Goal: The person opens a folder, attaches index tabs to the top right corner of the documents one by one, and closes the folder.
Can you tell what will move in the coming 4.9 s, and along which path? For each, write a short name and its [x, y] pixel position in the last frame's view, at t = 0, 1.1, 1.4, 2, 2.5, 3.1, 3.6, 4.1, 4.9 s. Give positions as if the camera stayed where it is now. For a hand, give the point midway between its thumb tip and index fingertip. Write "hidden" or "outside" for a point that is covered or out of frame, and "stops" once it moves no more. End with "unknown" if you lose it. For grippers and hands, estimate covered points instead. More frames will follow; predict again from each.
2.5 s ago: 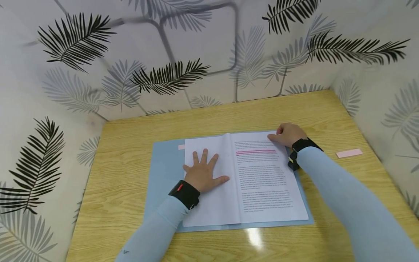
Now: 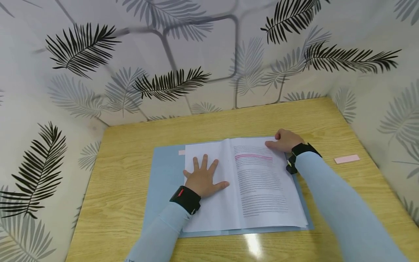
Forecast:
right hand: [267, 141] [269, 142] [271, 140] [271, 139] [270, 139] [268, 139] [270, 140] [282, 146] [283, 175]

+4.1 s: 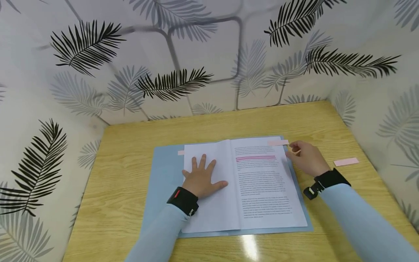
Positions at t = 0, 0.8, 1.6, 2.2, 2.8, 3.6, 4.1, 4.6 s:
printed page with pink highlight: [267, 182] [268, 183] [268, 181] [268, 182] [258, 181] [212, 184] stops
left hand: [221, 168] [217, 186] [212, 191] [213, 191] [210, 190] [197, 183] [200, 187] [201, 189]
right hand: [282, 148] [283, 176] [286, 176] [285, 173] [266, 169] [228, 184] [226, 189] [227, 189]

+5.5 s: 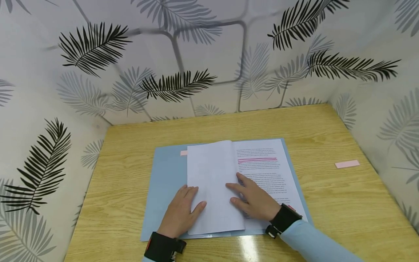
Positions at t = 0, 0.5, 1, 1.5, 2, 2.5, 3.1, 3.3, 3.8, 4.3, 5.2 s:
pad of pink index tabs: [347, 164] [347, 164] [347, 164] [350, 164] [346, 164] [330, 159] [263, 175] [245, 183] [234, 188] [236, 186] [239, 183]
left hand: [204, 190] [206, 187] [211, 186] [212, 187] [212, 188] [213, 189] [224, 184] [235, 183] [235, 180] [236, 177] [237, 175]
right hand: [228, 188] [238, 181] [319, 155] [344, 160] [341, 160] [324, 153] [265, 160] [251, 167] [243, 172] stops

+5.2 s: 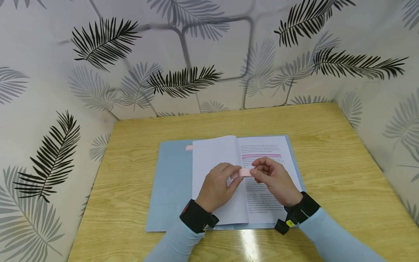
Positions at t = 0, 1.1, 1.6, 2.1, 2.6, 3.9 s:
left hand: [241, 170] [238, 172] [241, 178] [241, 180] [239, 174] [237, 175]
right hand: [249, 165] [246, 168] [245, 168] [248, 168] [244, 173] [245, 171]

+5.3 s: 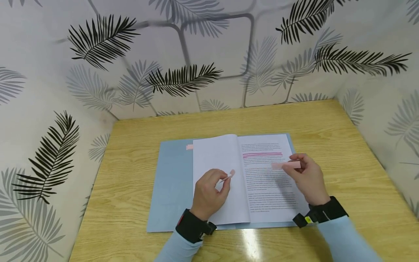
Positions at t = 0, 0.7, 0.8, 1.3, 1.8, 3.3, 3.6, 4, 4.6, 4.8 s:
pad of pink index tabs: [286, 165] [348, 154] [350, 154] [353, 158] [347, 159] [352, 157] stops
pink index tab: [228, 175] [223, 177] [224, 177] [224, 177] [224, 178] [237, 186] [239, 190] [242, 191] stops
left hand: [228, 174] [224, 176] [224, 176] [224, 177] [225, 177] [234, 187] [235, 190] [237, 192] [239, 189] [238, 188]
right hand: [281, 159] [336, 150] [341, 149] [346, 152] [335, 157] [238, 185] [236, 186] [236, 189] [243, 185] [247, 182]

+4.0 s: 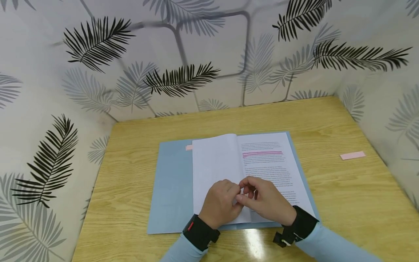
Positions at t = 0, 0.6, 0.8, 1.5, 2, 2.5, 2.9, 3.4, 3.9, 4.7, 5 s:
pink index tab: [242, 191] [244, 191] [244, 189] [254, 188] [269, 165] [287, 157] [291, 153] [289, 145] [283, 137] stops
left hand: [236, 192] [238, 189] [238, 188] [246, 187] [254, 182] [243, 176] [221, 169] [218, 170] [224, 169] [255, 185] unknown
right hand: [236, 189] [243, 185] [246, 182] [245, 184] [265, 162] [275, 154] [279, 150] [277, 143] [274, 136] stops

